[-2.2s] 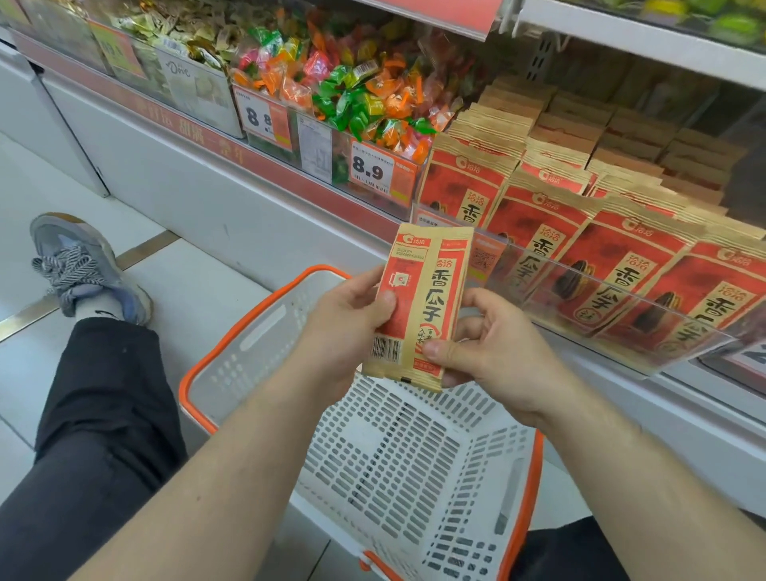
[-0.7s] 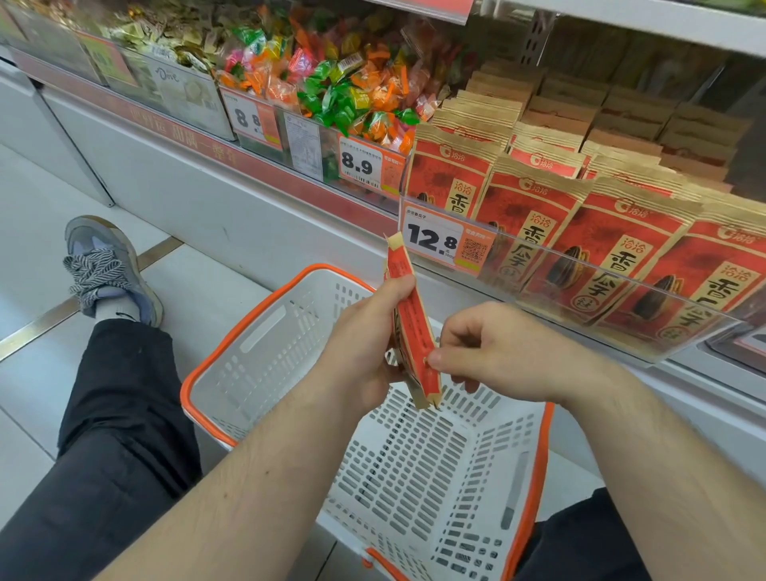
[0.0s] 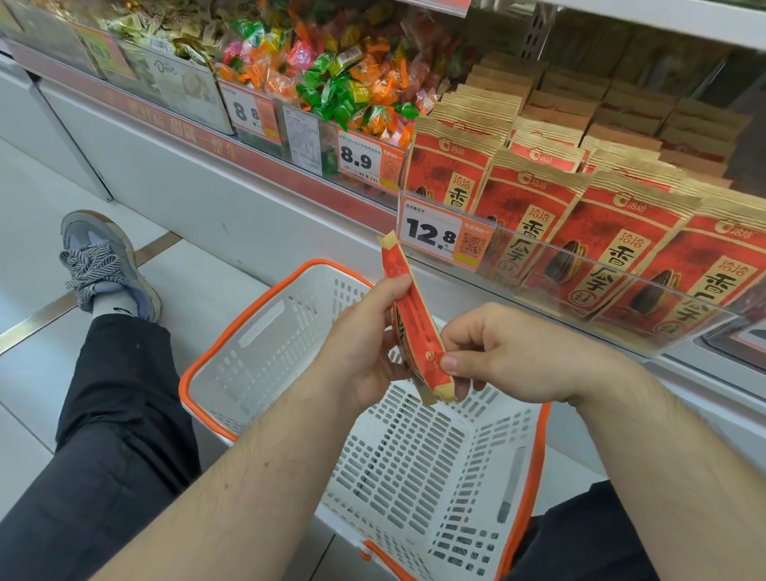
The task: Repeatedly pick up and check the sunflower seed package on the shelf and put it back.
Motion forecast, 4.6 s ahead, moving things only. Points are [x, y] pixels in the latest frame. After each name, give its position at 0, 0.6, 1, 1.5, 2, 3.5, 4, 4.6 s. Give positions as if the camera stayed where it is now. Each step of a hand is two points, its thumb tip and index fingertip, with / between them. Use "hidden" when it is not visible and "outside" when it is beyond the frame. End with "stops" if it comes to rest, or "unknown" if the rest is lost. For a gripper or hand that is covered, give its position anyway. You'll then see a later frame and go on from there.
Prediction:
red and tan sunflower seed packet: [416, 321] [429, 332] [437, 317] [516, 250] [701, 7] hidden [528, 201] [528, 201]
red and tan sunflower seed packet: [522, 222] [522, 222] [522, 222] [522, 222] [522, 222] [501, 179] [448, 347] [454, 347]
left hand: [408, 278]/[421, 307] [430, 303]/[454, 283] [419, 297]/[444, 287] [453, 205]/[489, 216] [514, 166]/[515, 146] [466, 70]/[477, 48] [414, 252]/[453, 266] [419, 270]/[450, 276]
right hand: [438, 358]/[447, 381] [425, 346]/[429, 296] [410, 339]/[433, 290] [519, 254]/[520, 252] [693, 36]/[694, 39] [532, 65]/[519, 117] [488, 261]/[463, 299] [478, 286]/[491, 331]

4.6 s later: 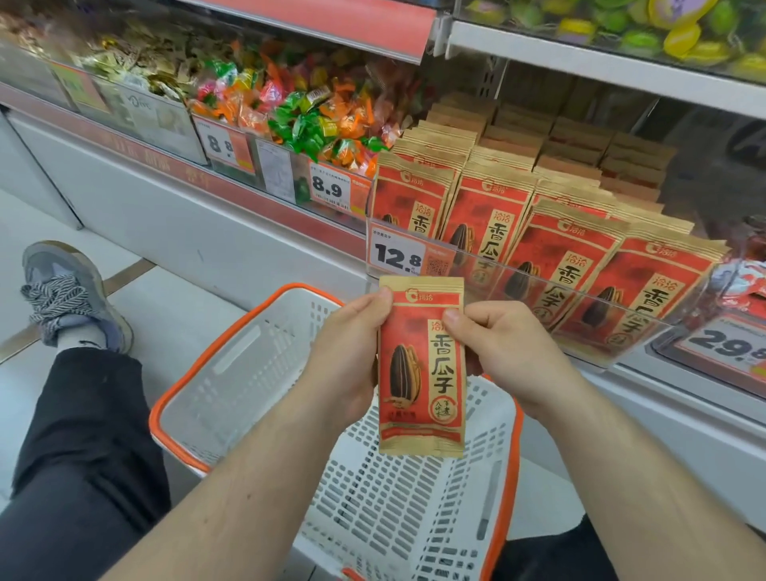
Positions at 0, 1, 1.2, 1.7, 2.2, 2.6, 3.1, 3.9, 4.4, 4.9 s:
red and tan sunflower seed packet: [421, 365] [411, 325] [411, 326] [416, 373] [418, 386] [398, 350] [395, 352] [422, 368] [419, 361] [420, 324]
left hand: [386, 292]/[416, 298] [383, 297]/[403, 297] [387, 298]/[404, 290] [443, 365]/[437, 321] [430, 321]/[439, 370] [392, 286]/[407, 315] [377, 290]/[398, 314] [390, 303]/[421, 308] [377, 292]/[418, 303] [390, 312]/[408, 298]
right hand: [442, 307]/[457, 349] [438, 379]/[420, 332] [430, 386]/[427, 337] [436, 311]/[430, 337] [430, 319]/[434, 346] [405, 395]/[430, 406] [415, 393]/[429, 407] [447, 300]/[442, 326] [444, 309]/[443, 332] [435, 336]/[427, 338]

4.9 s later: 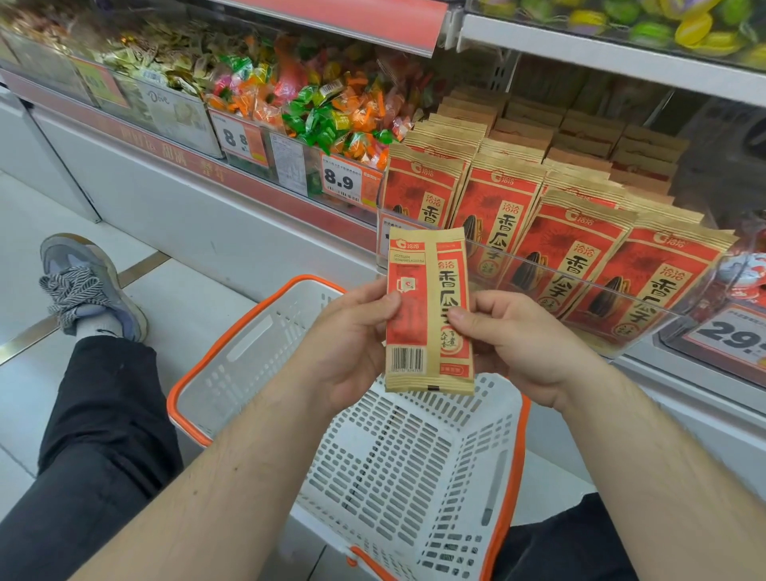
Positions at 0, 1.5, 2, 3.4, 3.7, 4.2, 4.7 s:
red and tan sunflower seed packet: [429, 310] [437, 359] [422, 329] [494, 211] [536, 149] [492, 202] [500, 227]
left hand: [399, 299]/[417, 287] [446, 328]/[456, 351] [418, 301]/[421, 314] [438, 208]/[444, 192] [445, 220]/[452, 202] [459, 231]/[468, 210] [505, 190]/[525, 171]
right hand: [443, 322]/[436, 325] [442, 308]/[443, 329] [439, 371]/[451, 394] [505, 222]/[511, 214] [547, 141]/[545, 141] [496, 181]/[511, 166] [514, 151]/[528, 162]

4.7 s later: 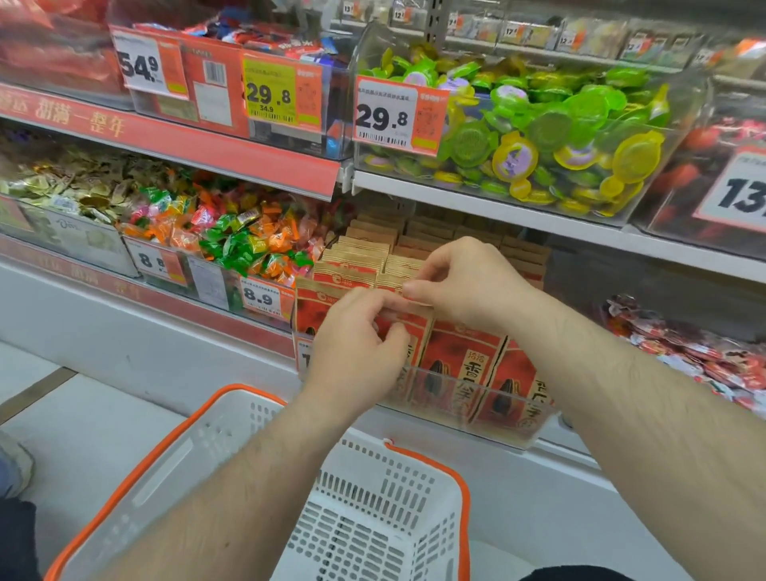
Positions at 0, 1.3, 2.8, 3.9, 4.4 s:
red and tan sunflower seed packet: hidden hidden [464, 274] [474, 278] [469, 257]
left hand: [397, 319]/[410, 305] [468, 299]/[466, 252] [494, 311]/[464, 295] [484, 299]/[467, 289] [456, 218]/[467, 217]
right hand: [402, 283]/[416, 290] [474, 291]/[469, 269] [464, 292]/[475, 304] [475, 291]/[479, 299] [484, 252]/[485, 239]

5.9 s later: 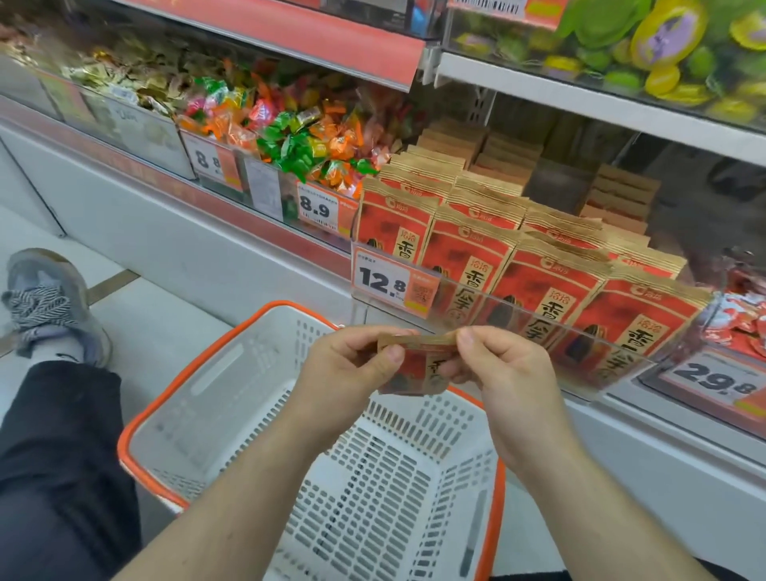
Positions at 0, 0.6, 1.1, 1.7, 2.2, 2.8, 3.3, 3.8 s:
red and tan sunflower seed packet: [416, 363] [401, 370] [386, 376] [395, 406] [391, 405] [380, 388] [388, 402] [395, 408]
left hand: [396, 350]/[412, 336] [395, 342]/[407, 331] [378, 348]/[390, 345] [415, 389]/[430, 387] [404, 380]/[413, 405] [380, 364]/[381, 372] [380, 393]/[415, 373] [372, 364]/[414, 367]
right hand: [457, 329]/[436, 348] [411, 363]/[420, 393] [393, 432]/[394, 390] [417, 354]/[410, 379] [411, 351]/[406, 376] [390, 439]/[398, 464] [393, 386]/[413, 395] [418, 352]/[412, 361]

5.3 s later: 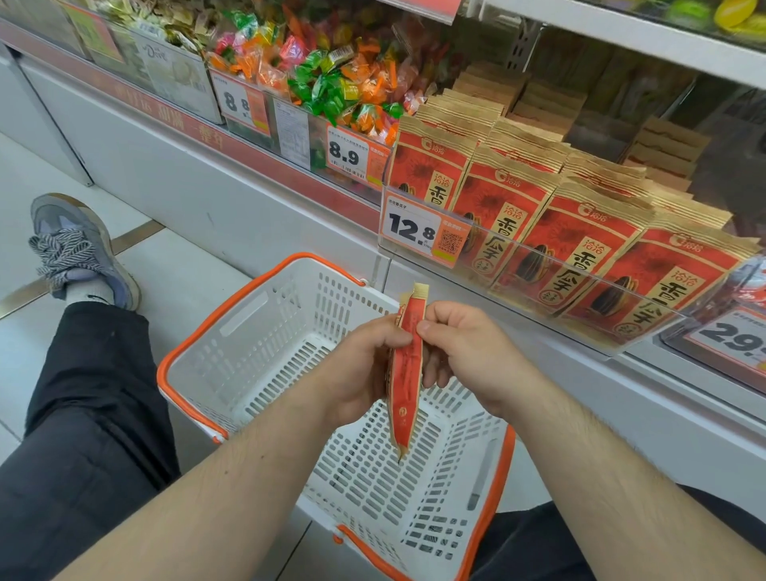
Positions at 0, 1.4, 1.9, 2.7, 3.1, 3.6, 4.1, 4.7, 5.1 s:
red and tan sunflower seed packet: [407, 369] [426, 321] [577, 225] [673, 100] [622, 141] [593, 147] [594, 142] [606, 123] hidden
red and tan sunflower seed packet: hidden hidden hidden hidden hidden [647, 121] [647, 121] [626, 113] [763, 23]
left hand: [413, 338]/[432, 347] [408, 261]/[439, 277] [578, 149]/[599, 147] [623, 185]/[595, 140] [641, 191]/[602, 157] [640, 197]/[600, 171] [641, 198]/[599, 170] [639, 197]/[599, 167] [632, 127]/[601, 103]
right hand: [419, 327]/[421, 344] [428, 331]/[435, 311] [614, 215]/[607, 219] [745, 115]/[736, 92] [659, 134]/[651, 124] [623, 132]/[626, 122] [636, 119]/[615, 138] [599, 162]/[598, 171] [674, 115]/[637, 111]

